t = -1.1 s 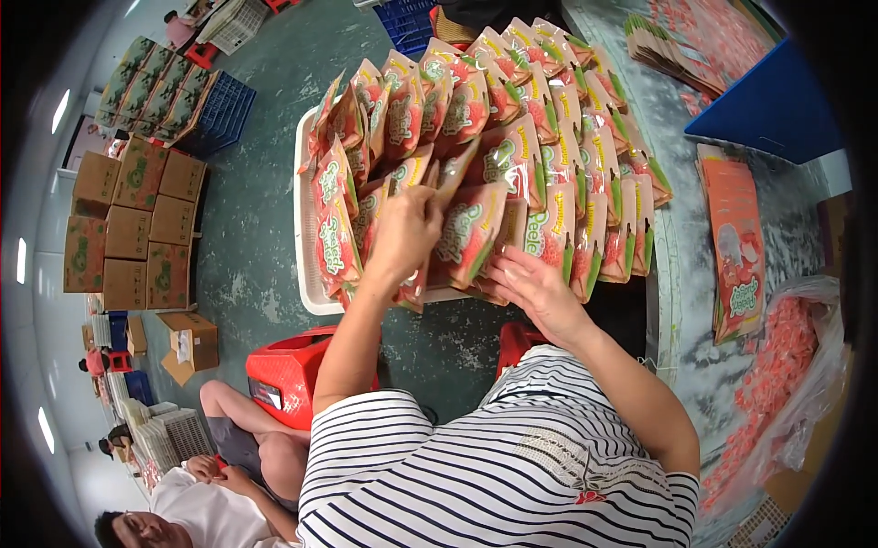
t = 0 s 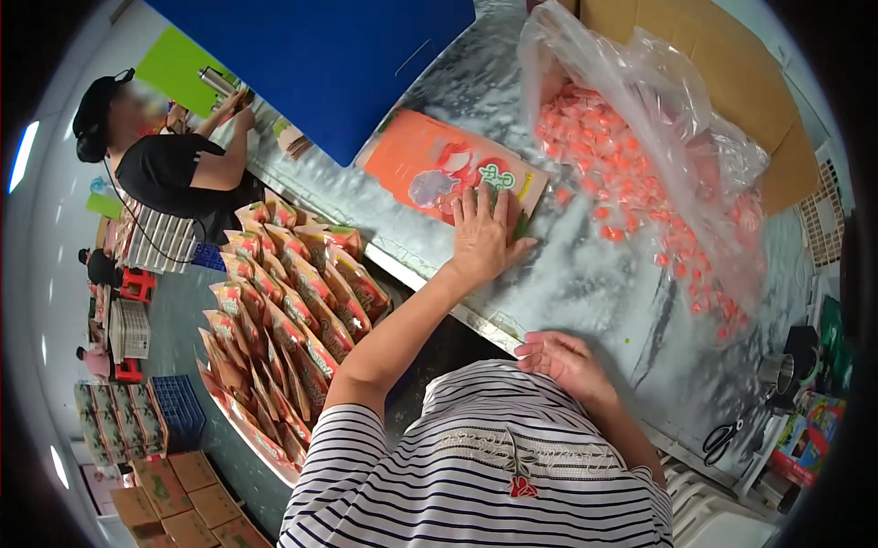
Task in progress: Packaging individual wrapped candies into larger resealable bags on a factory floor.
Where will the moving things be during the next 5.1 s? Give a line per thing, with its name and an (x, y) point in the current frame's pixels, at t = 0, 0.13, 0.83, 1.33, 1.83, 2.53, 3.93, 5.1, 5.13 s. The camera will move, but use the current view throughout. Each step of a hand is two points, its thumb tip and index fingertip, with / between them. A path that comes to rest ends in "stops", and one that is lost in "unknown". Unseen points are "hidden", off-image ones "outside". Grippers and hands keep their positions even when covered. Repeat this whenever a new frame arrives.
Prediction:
orange resealable candy pouch: (460, 178) (468, 173) (463, 177) (470, 189) (514, 325) (510, 325) (517, 357) (530, 360) (531, 358)
left hand: (524, 236)/(505, 194) (520, 230)/(507, 190) (512, 230)/(498, 204) (499, 244)/(499, 211) (510, 345)/(534, 320) (513, 355)/(527, 336) (514, 352)/(513, 345) (528, 351)/(532, 341) (530, 351)/(534, 340)
right hand: (548, 340)/(528, 337) (549, 338)/(528, 339) (517, 202)/(523, 205) (516, 210)/(522, 225) (538, 335)/(536, 334) (546, 325)/(544, 320) (583, 274)/(588, 256) (579, 324)/(586, 291) (580, 321)/(587, 294)

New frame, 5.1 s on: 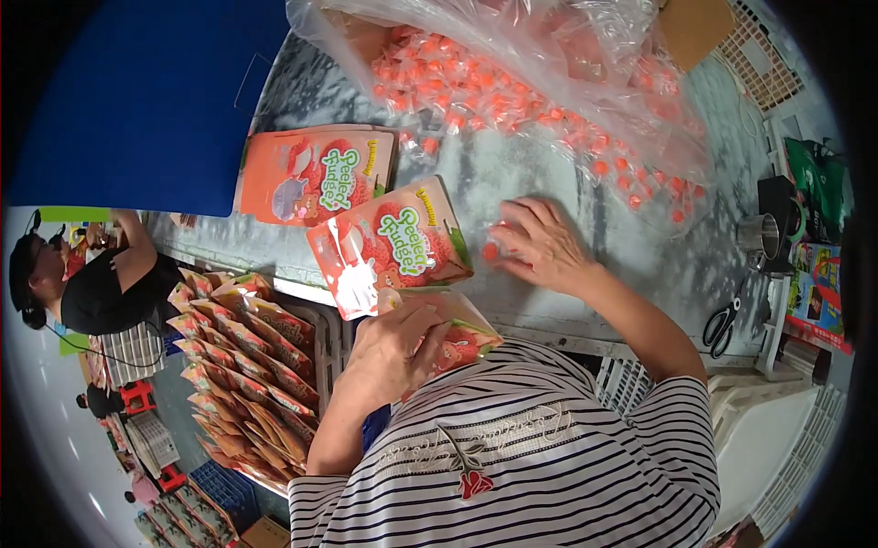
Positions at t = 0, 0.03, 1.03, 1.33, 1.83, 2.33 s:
orange resealable candy pouch: (446, 340) (446, 338) (448, 329) (412, 310) (454, 314) (439, 321)
handful of wrapped red candies: (495, 249) (495, 248) (501, 242) (488, 273) hidden hidden
left hand: (441, 332)/(439, 320) (442, 331)/(440, 318) (450, 311)/(445, 298) (471, 328)/(474, 312) (475, 307)/(470, 294) (430, 315)/(429, 304)
right hand: (505, 266)/(494, 231) (505, 263)/(497, 234) (495, 235)/(508, 239) (468, 281)/(479, 269) (480, 279)/(484, 277) (577, 166)/(584, 138)

